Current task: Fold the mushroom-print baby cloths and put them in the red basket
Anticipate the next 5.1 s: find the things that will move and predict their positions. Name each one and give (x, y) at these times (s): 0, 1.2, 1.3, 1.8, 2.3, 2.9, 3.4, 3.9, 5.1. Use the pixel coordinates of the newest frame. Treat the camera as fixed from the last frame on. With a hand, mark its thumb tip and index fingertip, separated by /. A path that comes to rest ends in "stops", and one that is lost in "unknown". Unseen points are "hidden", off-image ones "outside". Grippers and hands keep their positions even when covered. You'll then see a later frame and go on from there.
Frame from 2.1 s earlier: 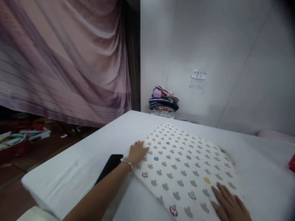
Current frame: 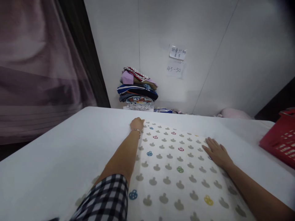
white mushroom-print baby cloth: (173, 175) (170, 181) (170, 181) (169, 185) (172, 187) (170, 185) (181, 199) (187, 215) (177, 199)
left hand: (143, 119)/(141, 120) (153, 135)/(149, 128) (155, 136)/(150, 130) (158, 206)/(156, 177) outside/(135, 193) outside/(139, 202) outside/(131, 206) outside/(89, 205) outside
right hand: (206, 148)/(206, 140) (204, 146)/(205, 139) (205, 146)/(206, 138) (210, 170)/(210, 156) (230, 198)/(225, 177) (211, 151)/(214, 143) (236, 193)/(226, 172) outside outside

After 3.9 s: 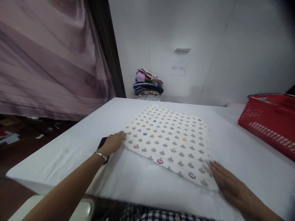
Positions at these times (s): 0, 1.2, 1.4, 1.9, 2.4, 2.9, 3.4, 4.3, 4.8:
white mushroom-print baby cloth: (168, 136) (164, 130) (164, 130) (166, 131) (166, 130) (165, 131) stops
left hand: (116, 141)/(125, 134) (190, 177)/(195, 170) (193, 177)/(198, 175) (193, 167)/(192, 169) (195, 174)/(196, 172) (205, 180)/(199, 179) (210, 180)/(209, 181) (211, 191)/(212, 188) (210, 186)/(210, 184)
right hand: (221, 187)/(211, 170) (218, 185)/(207, 171) (222, 190)/(208, 175) (214, 185)/(214, 166) (216, 181)/(211, 173) (219, 186)/(211, 179) (219, 193)/(220, 191) (222, 193)/(223, 198) (219, 190)/(209, 175)

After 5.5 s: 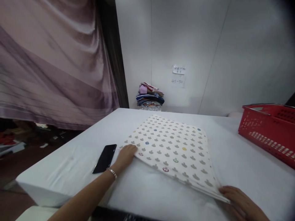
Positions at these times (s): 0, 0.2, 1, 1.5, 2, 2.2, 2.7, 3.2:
white mushroom-print baby cloth: (168, 145) (168, 145) (175, 166) (175, 147) stops
left hand: (131, 153)/(138, 152) (124, 151)/(131, 147) (111, 169)/(115, 167) (139, 128)/(139, 128) (142, 126)/(141, 128) (142, 127)/(142, 129) (144, 128)/(142, 130) (145, 129)/(142, 130)
right hand: (229, 207)/(221, 196) (228, 207)/(220, 196) outside/(283, 212) (220, 137)/(220, 137) (207, 133)/(208, 135) (206, 133)/(207, 135) (205, 134)/(207, 136) (205, 137)/(208, 138)

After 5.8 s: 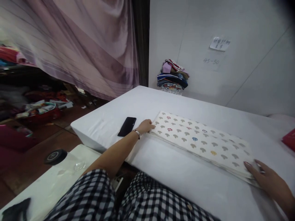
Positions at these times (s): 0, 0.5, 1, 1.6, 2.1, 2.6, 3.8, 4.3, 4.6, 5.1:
white mushroom-print baby cloth: (198, 140) (197, 139) (198, 137) (189, 134) (191, 135) stops
left hand: (154, 127)/(151, 126) (155, 122)/(151, 127) (158, 121)/(155, 121) (171, 124)/(169, 117) (172, 123)/(170, 117) (158, 121)/(153, 118) (177, 140)/(179, 137) (178, 138)/(180, 138) (177, 137)/(180, 136) (178, 142)/(180, 139)
right hand: (245, 164)/(249, 156) (246, 162)/(249, 158) (225, 154)/(226, 147) (213, 136)/(216, 132) (226, 137)/(229, 133) (254, 158)/(257, 157) (219, 162)/(215, 155) (218, 161)/(214, 155) (217, 158)/(212, 154) (215, 160)/(210, 156)

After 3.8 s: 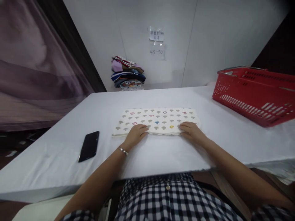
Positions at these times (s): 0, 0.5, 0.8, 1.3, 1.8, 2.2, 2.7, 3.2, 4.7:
left hand: (147, 133)/(149, 130) (147, 131)/(149, 130) (146, 131)/(149, 128) (149, 135)/(150, 130) (144, 132)/(148, 133) (147, 133)/(149, 132) (144, 134)/(146, 135) (144, 136)/(143, 136) (117, 136)/(120, 135)
right hand: (182, 133)/(178, 129) (181, 133)/(177, 130) (180, 131)/(176, 129) (179, 133)/(175, 132) (179, 130)/(177, 130) (179, 130)/(177, 131) (178, 136)/(175, 132) (167, 136)/(165, 133) (149, 134)/(147, 133)

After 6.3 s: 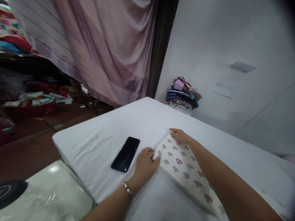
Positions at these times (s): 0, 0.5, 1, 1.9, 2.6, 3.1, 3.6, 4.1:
white mushroom-print baby cloth: (201, 184) (205, 179) (203, 178) (201, 179) (213, 178) (206, 178) (202, 171) (207, 173)
left hand: (159, 157)/(155, 162) (159, 156)/(156, 162) (157, 155)/(154, 162) (156, 154)/(151, 162) (155, 154)/(150, 162) (155, 154)/(150, 157) (155, 153)/(151, 150) (182, 157)/(176, 144)
right hand: (172, 133)/(170, 131) (174, 135)/(170, 137) (174, 132)/(172, 133) (169, 138)/(167, 130) (168, 146)/(171, 137) (185, 153)/(187, 144) (199, 161)/(200, 151) (225, 175)/(227, 165)

